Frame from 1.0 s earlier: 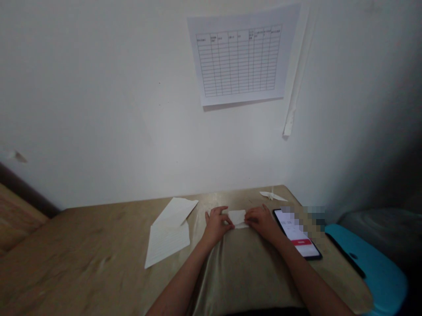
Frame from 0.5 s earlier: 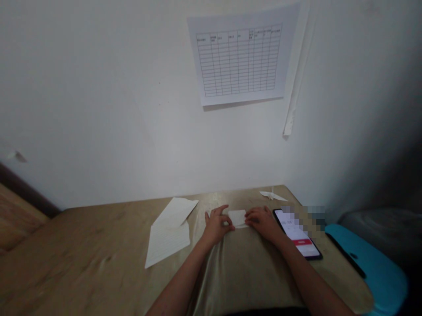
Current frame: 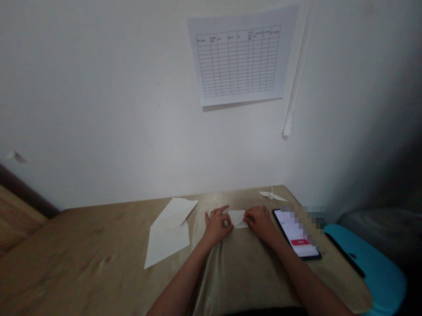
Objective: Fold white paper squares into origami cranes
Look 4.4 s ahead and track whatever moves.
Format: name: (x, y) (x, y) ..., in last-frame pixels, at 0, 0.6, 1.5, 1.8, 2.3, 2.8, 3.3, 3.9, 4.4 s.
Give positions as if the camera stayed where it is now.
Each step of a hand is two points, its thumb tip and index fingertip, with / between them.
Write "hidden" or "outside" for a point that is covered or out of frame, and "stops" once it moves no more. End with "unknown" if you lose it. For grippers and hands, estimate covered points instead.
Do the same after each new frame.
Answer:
left hand: (232, 227)/(231, 227) (233, 226)/(233, 225) (238, 232)/(237, 227) (238, 232)/(238, 223) (243, 230)/(242, 225) (243, 232)/(241, 225) (243, 233)/(244, 222) stops

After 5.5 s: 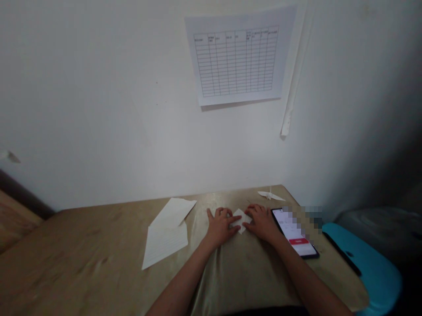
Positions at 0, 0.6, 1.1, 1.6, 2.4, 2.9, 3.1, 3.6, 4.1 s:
right hand: (245, 223)/(245, 214) (243, 231)/(245, 214) (243, 227)/(245, 214) (247, 213)/(247, 214) (247, 213)/(247, 212) (246, 219)/(247, 214) (246, 224)/(248, 214) (243, 233)/(246, 216) (245, 222)/(243, 215)

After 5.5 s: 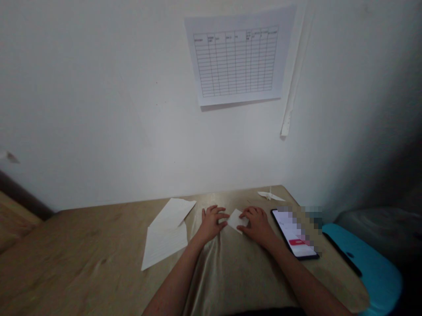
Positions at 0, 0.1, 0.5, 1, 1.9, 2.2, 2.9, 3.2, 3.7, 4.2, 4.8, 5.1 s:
left hand: (226, 224)/(229, 218) (226, 224)/(230, 218) (229, 222)/(231, 218) (230, 219)/(231, 220) (230, 219)/(230, 218) (230, 220)/(231, 214) (230, 222)/(231, 220) (230, 222)/(231, 221) (233, 222)/(232, 219) (234, 225)/(232, 221) (229, 222)/(231, 220) (228, 222)/(231, 220)

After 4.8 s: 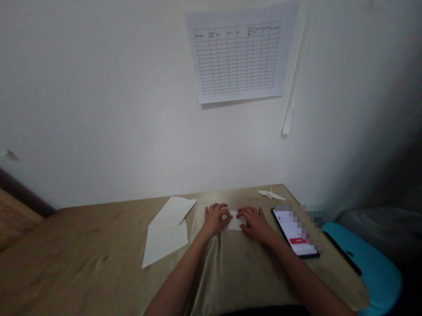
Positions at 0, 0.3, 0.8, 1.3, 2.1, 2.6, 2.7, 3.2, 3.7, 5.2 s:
left hand: (229, 220)/(231, 218) (228, 220)/(231, 218) (228, 222)/(231, 218) (230, 222)/(231, 216) (231, 219)/(231, 218) (231, 219)/(231, 219) (232, 219)/(231, 218) (232, 219)/(231, 218) (235, 224)/(232, 219) (237, 230)/(233, 222)
right hand: (244, 226)/(237, 218) (247, 230)/(238, 218) (250, 229)/(239, 220) (248, 225)/(238, 218) (241, 229)/(240, 227) (241, 230)/(240, 226) (241, 231)/(240, 226) (242, 230)/(239, 225) (242, 230)/(239, 224) (242, 231)/(239, 220)

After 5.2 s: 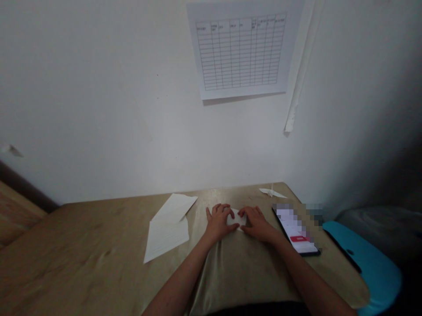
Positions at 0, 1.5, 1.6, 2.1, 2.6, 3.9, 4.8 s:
left hand: (237, 227)/(233, 219) (242, 233)/(233, 215) (241, 233)/(233, 215) (229, 216)/(232, 215) (230, 220)/(232, 215) (236, 233)/(232, 213) (228, 215)/(229, 213)
right hand: (243, 228)/(239, 217) (248, 231)/(239, 219) (248, 226)/(240, 217) (245, 219)/(238, 216) (241, 216)/(239, 217) (241, 229)/(240, 215) (243, 213)/(242, 213)

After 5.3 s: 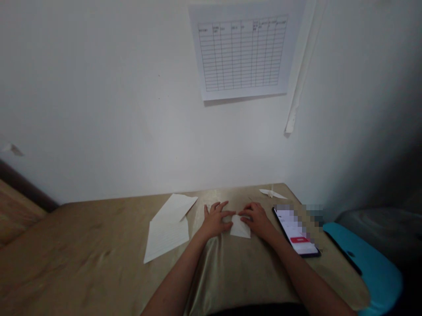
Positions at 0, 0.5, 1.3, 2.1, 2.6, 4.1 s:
small folded white paper: (241, 226) (240, 226) (242, 221) (244, 215) (243, 217) (240, 220)
left hand: (231, 226)/(235, 214) (233, 229)/(233, 217) (233, 221)/(231, 206) (233, 219)/(234, 211) (236, 220)/(236, 215) (236, 230)/(236, 215)
right hand: (242, 219)/(239, 215) (243, 220)/(240, 215) (245, 216)/(246, 210) (243, 222)/(243, 216) (252, 219)/(241, 214) (251, 221)/(244, 219)

